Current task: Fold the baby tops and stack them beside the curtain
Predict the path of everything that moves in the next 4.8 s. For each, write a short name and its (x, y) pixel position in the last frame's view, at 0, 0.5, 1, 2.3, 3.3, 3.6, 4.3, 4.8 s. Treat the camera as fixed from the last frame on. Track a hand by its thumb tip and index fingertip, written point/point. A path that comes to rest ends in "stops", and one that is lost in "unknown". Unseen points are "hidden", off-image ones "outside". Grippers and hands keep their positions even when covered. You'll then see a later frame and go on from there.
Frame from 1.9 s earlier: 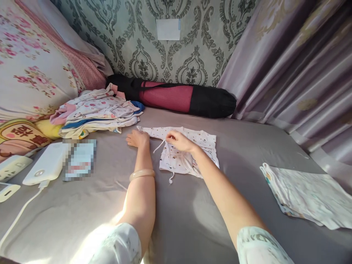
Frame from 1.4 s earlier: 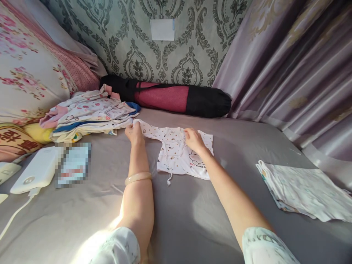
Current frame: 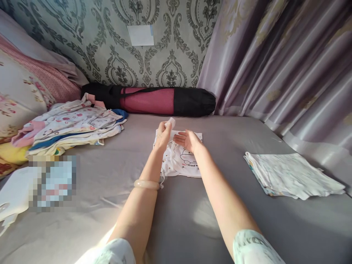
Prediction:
right hand: (185, 129)/(178, 131) (182, 134)/(181, 134) (189, 139)/(188, 135) (176, 141)/(174, 134) (182, 138)/(187, 132) (187, 138)/(194, 134) (184, 146)/(182, 138) (185, 149)/(183, 139)

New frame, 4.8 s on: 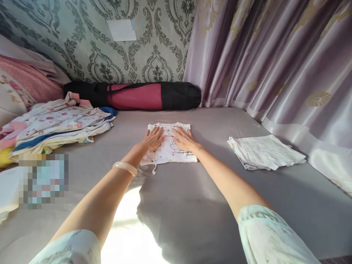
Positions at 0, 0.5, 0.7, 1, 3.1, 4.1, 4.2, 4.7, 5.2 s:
left hand: (164, 137)/(163, 129) (155, 165)/(158, 158) (158, 171)/(157, 168) (152, 170)/(156, 170) (143, 160)/(150, 158) (149, 137)/(151, 135) (150, 136)/(152, 134) (151, 135)/(152, 134) (150, 133)/(148, 134)
right hand: (174, 139)/(173, 130) (168, 163)/(168, 152) (168, 176)/(167, 163) (180, 175)/(175, 169) (202, 157)/(186, 157) (193, 137)/(189, 137) (192, 135)/(188, 135) (192, 134)/(188, 133) (193, 134)/(193, 131)

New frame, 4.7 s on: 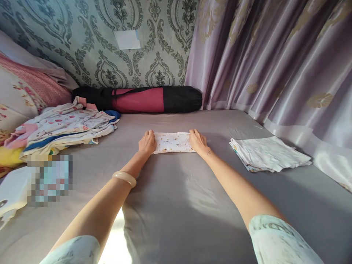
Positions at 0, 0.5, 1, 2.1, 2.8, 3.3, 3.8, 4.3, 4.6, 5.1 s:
left hand: (154, 137)/(154, 135) (152, 135)/(150, 136) (150, 134)/(147, 134) (169, 143)/(169, 137) (170, 143)/(166, 137) (162, 141)/(157, 136) (155, 139)/(156, 133) (156, 139)/(158, 135) (152, 140)/(156, 132) (146, 137)/(145, 129)
right hand: (193, 136)/(189, 135) (194, 136)/(194, 133) (196, 134)/(194, 134) (172, 144)/(169, 137) (175, 143)/(175, 136) (184, 140)/(186, 135) (181, 139)/(184, 132) (180, 140)/(183, 133) (166, 142)/(169, 135) (160, 140)/(163, 134)

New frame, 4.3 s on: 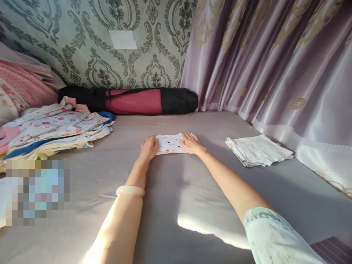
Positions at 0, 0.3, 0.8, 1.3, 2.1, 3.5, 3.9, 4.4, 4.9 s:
left hand: (157, 140)/(157, 136) (152, 142)/(155, 133) (147, 139)/(145, 130) (145, 138)/(142, 130) (144, 138)/(140, 129) (165, 143)/(166, 139) (164, 139)/(163, 135) (162, 141)/(160, 136) (163, 140)/(161, 137)
right hand: (180, 140)/(182, 134) (167, 143)/(169, 136) (161, 141)/(162, 135) (159, 143)/(162, 136) (145, 144)/(147, 136) (175, 144)/(177, 136) (180, 139)/(183, 133) (183, 140)/(187, 134) (182, 140)/(186, 134)

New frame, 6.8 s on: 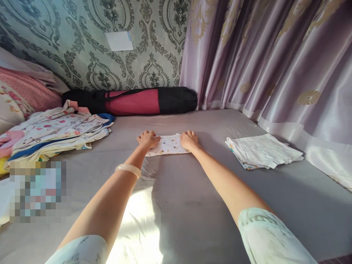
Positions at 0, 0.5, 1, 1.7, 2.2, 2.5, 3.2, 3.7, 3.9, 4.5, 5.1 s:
white patterned baby top: (169, 144) (168, 145) (168, 143) (168, 132) (169, 154) stops
left hand: (159, 137)/(155, 136) (154, 140)/(152, 138) (151, 137)/(150, 134) (148, 130)/(149, 128) (139, 163)/(150, 163) (138, 167)/(150, 163) (166, 154)/(166, 145) (165, 153)/(164, 144) (165, 155)/(164, 145) (155, 155)/(154, 146) (144, 151)/(146, 144)
right hand: (181, 135)/(182, 136) (187, 140)/(184, 135) (187, 138)/(185, 137) (195, 129)/(189, 128) (196, 157)/(189, 160) (200, 160)/(189, 162) (169, 155)/(168, 145) (173, 152)/(172, 143) (174, 153)/(173, 145) (183, 151)/(183, 143) (163, 154)/(160, 144)

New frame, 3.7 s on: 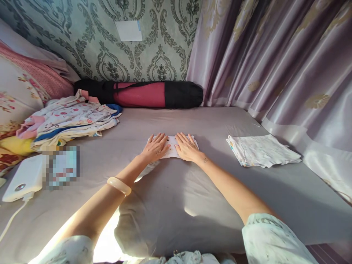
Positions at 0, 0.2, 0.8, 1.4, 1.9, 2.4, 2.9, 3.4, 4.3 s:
left hand: (168, 146)/(168, 137) (168, 147)/(168, 138) (159, 147)/(159, 139) (149, 142)/(151, 136) (148, 143)/(150, 136) (144, 142)/(147, 136) (145, 137)/(148, 135) (154, 142)/(156, 137) (163, 151)/(163, 140)
right hand: (176, 145)/(175, 137) (177, 146)/(176, 138) (185, 145)/(185, 137) (166, 146)/(164, 137) (163, 144)/(163, 137) (158, 145)/(160, 137) (148, 145)/(151, 136) (161, 143)/(160, 135) (172, 146)/(173, 138)

